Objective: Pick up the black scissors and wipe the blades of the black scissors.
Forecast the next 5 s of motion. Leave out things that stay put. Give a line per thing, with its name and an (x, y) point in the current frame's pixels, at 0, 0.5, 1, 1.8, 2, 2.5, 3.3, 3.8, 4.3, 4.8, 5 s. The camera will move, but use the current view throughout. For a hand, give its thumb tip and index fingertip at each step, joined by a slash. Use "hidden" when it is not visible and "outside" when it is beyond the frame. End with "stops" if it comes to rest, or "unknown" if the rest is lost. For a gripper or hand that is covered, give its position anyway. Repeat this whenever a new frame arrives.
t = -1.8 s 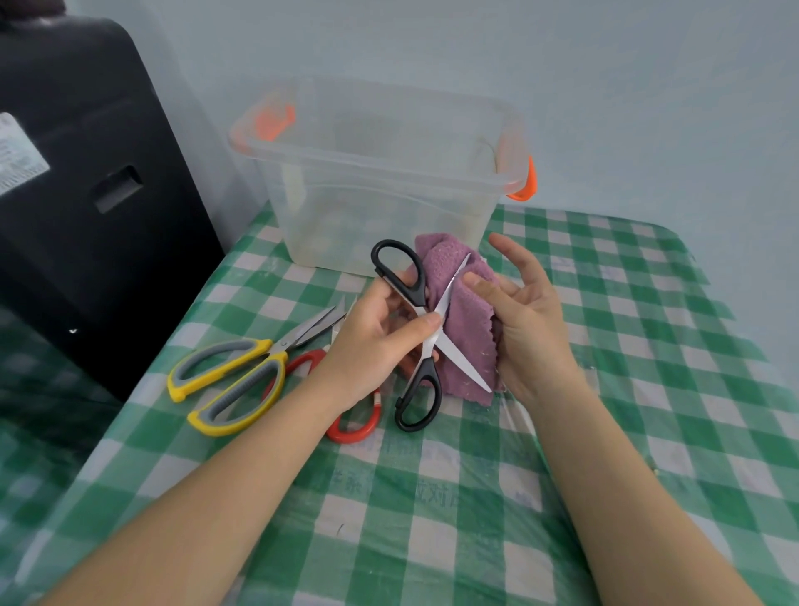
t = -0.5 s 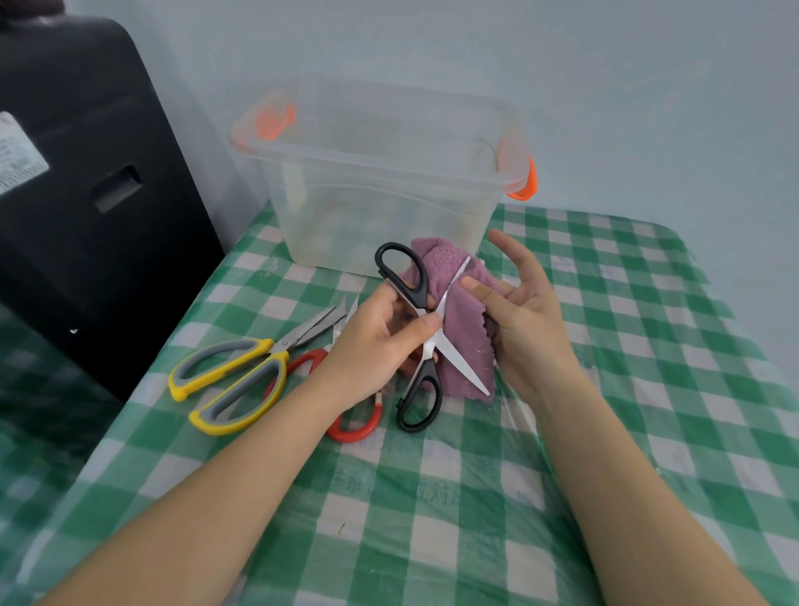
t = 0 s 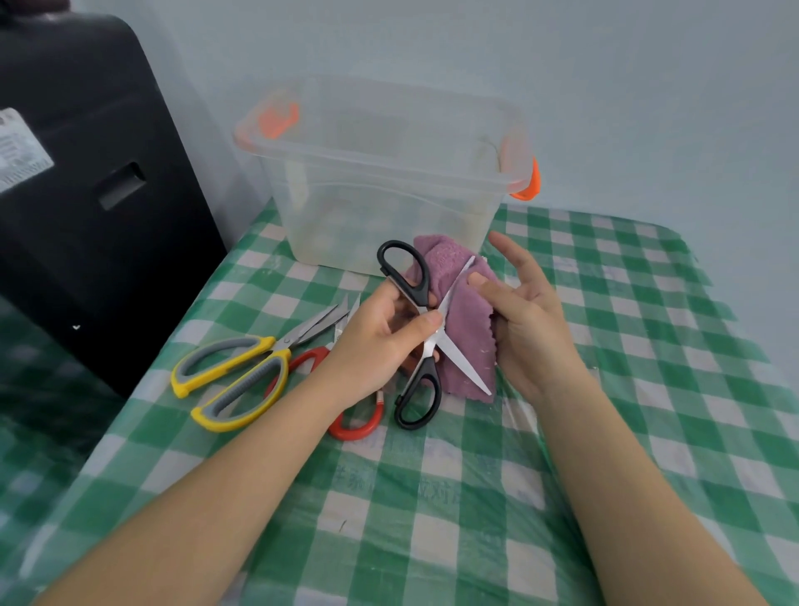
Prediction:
purple cloth: (466, 312) (473, 308) (469, 305) (470, 297) (470, 296) (468, 295) (467, 293) (470, 295) (463, 292) (475, 298) (475, 291)
right hand: (463, 280)/(479, 234) (486, 268)/(508, 226) (464, 278)/(505, 219) (476, 270)/(479, 242) (462, 278)/(482, 246) (486, 270)/(480, 244) (487, 265)/(480, 244) (506, 259)/(500, 250) (463, 285)/(481, 235) (489, 272)/(491, 262) (506, 269)/(492, 257)

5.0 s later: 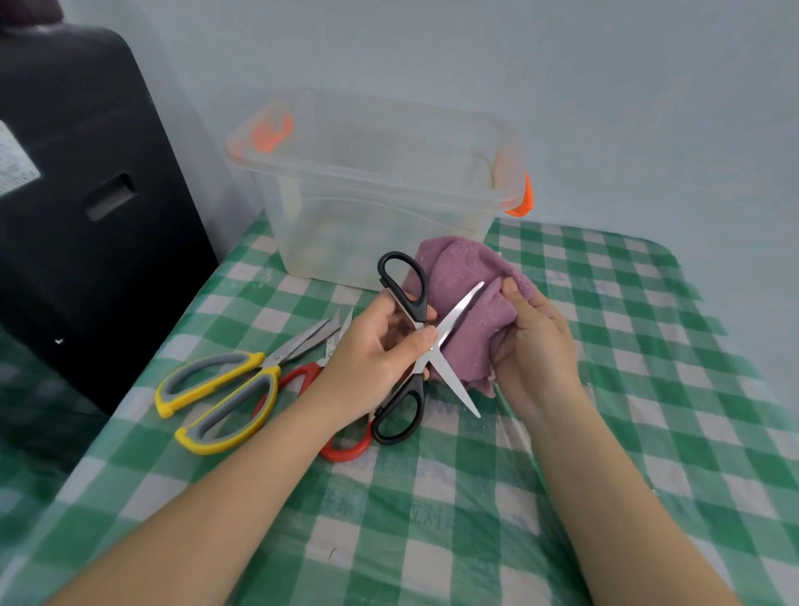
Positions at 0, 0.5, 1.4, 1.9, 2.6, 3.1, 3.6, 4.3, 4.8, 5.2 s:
black-handled scissors: (429, 346) (432, 350) (426, 335) (426, 332) (429, 346) (431, 332) (442, 332) (390, 279) (410, 308) (420, 312)
purple cloth: (468, 306) (465, 315) (454, 326) (460, 323) (472, 317) (463, 318) (474, 328) (464, 330) (458, 325) (464, 329)
left hand: (434, 332)/(436, 318) (440, 333)/(442, 317) (430, 321)/(444, 293) (435, 331)/(444, 303) (429, 349)/(448, 324) (430, 334)/(443, 304) (441, 324)/(455, 309) (392, 284)/(401, 280) (414, 305)/(420, 310) (422, 312)/(429, 311)
right hand: (499, 284)/(485, 272) (487, 285)/(491, 274) (430, 317)/(449, 303) (446, 308)/(465, 297) (486, 286)/(505, 291) (465, 294)/(483, 286) (468, 290)/(480, 289) (494, 285)/(498, 283) (471, 286)/(476, 293) (472, 292)/(481, 297)

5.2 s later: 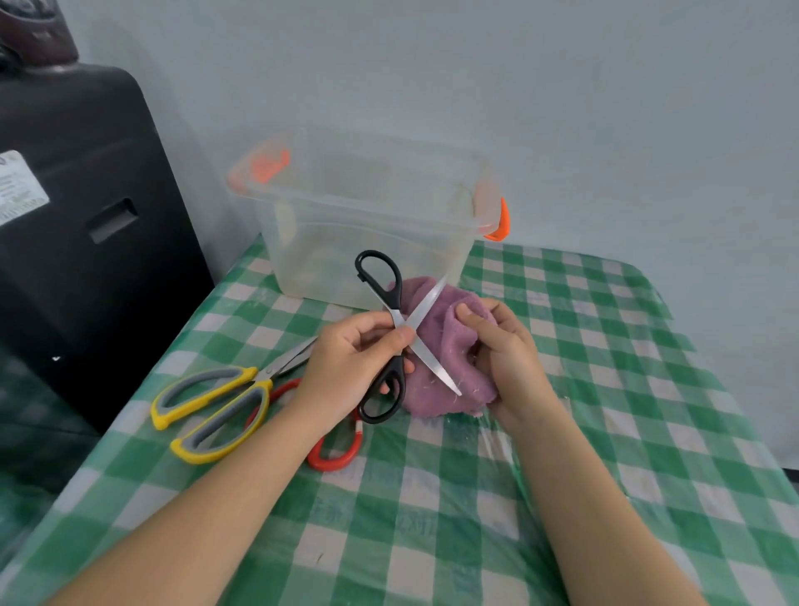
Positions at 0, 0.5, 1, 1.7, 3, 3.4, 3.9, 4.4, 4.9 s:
black-handled scissors: (406, 330) (395, 319) (370, 314) (354, 301) (394, 317) (396, 322) (405, 323) (410, 329) (411, 332)
purple cloth: (447, 346) (424, 365) (418, 369) (452, 332) (427, 366) (429, 358) (431, 372) (435, 374) (437, 378)
left hand: (408, 330)/(414, 329) (398, 317)/(404, 318) (368, 304)/(377, 310) (350, 291)/(364, 296) (386, 328)/(401, 299) (397, 333)/(414, 308) (407, 335)/(415, 314) (413, 338)/(415, 325) (414, 347)/(417, 337)
right hand: (454, 311)/(463, 315) (391, 341)/(413, 319) (393, 341)/(411, 323) (474, 308)/(486, 303) (429, 335)/(416, 333) (431, 321)/(425, 323) (410, 328)/(420, 329) (416, 318)/(416, 316) (413, 326)/(419, 327)

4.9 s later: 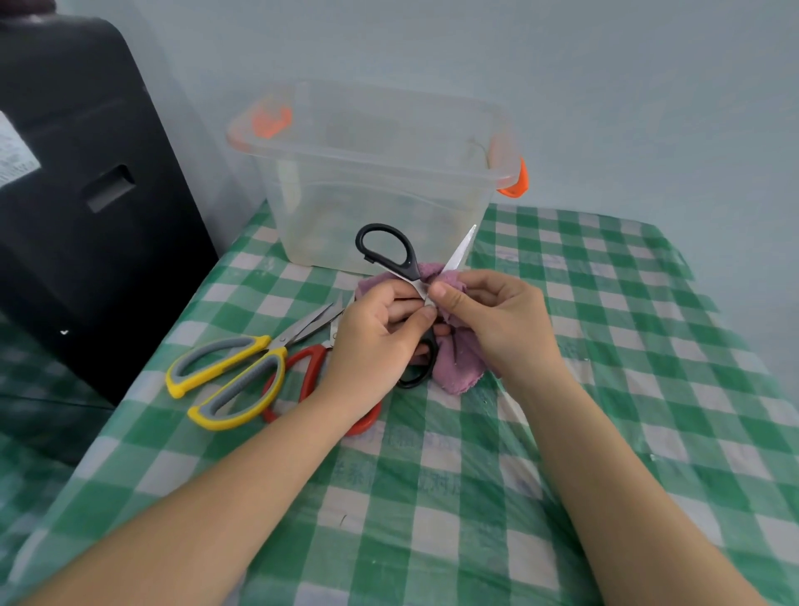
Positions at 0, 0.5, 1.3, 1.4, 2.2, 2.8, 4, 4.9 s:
left hand: (430, 310)/(433, 300) (431, 312)/(432, 301) (431, 309)/(436, 299) (431, 309)/(436, 298) (431, 312)/(435, 300) (432, 310)/(438, 300) (431, 312)/(434, 302) (417, 296)/(425, 287)
right hand: (429, 287)/(436, 288) (432, 293)/(441, 291) (434, 295)/(437, 290) (429, 295)/(443, 290) (428, 287)/(447, 299) (428, 291)/(446, 298) (427, 297)/(444, 297) (443, 289)/(453, 275)

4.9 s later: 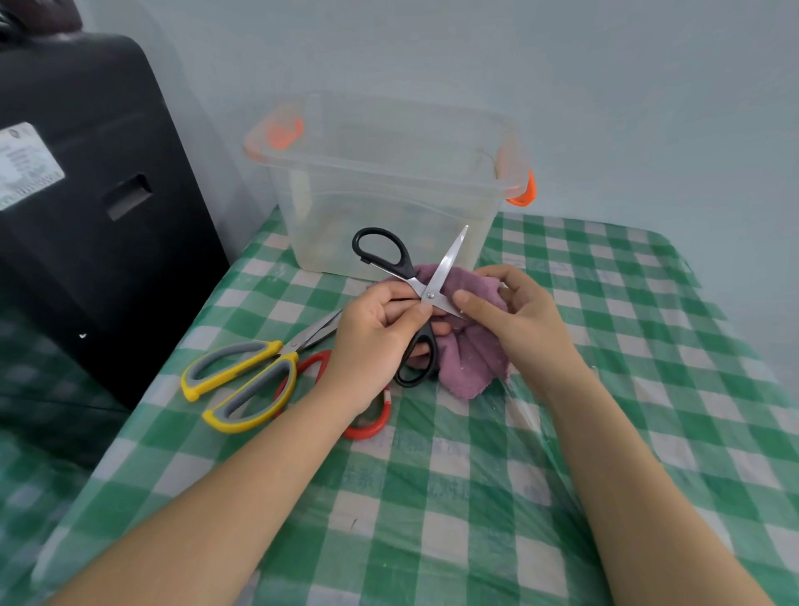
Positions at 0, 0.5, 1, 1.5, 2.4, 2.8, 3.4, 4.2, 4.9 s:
black-handled scissors: (428, 294) (430, 296) (433, 299) (432, 299) (437, 303) (433, 302) (435, 306) stops
purple cloth: (468, 335) (466, 335) (466, 336) (464, 343) (465, 349) (461, 349) (463, 346) (458, 345) (455, 344)
left hand: (427, 303)/(435, 295) (431, 305)/(436, 297) (435, 307)/(439, 301) (436, 310)/(440, 302) (439, 316)/(440, 308) (439, 315)/(439, 308) (438, 318)/(435, 316) stops
right hand: (452, 297)/(462, 283) (460, 284)/(473, 295) (460, 290)/(474, 290) (445, 300)/(450, 294) (450, 293)/(481, 277) (439, 291)/(480, 284) (442, 301)/(473, 273) (437, 302)/(448, 294) (446, 296)/(455, 291)

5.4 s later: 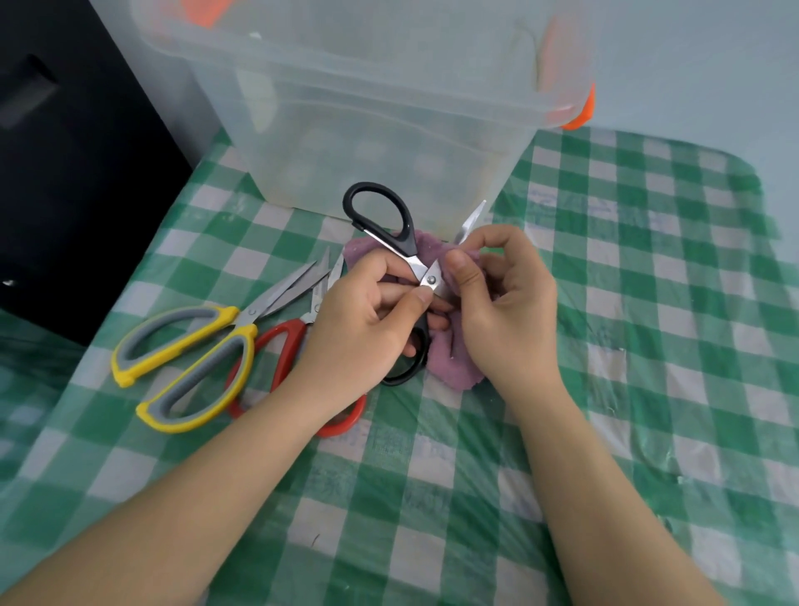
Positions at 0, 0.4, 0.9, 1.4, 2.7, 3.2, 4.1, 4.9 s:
right hand: (452, 252)/(460, 257) (428, 267)/(442, 271) (451, 264)/(448, 260) (441, 260)/(436, 264) (444, 259)/(441, 264) (447, 266)/(437, 266) (426, 268)/(474, 260) (456, 249)/(488, 260)

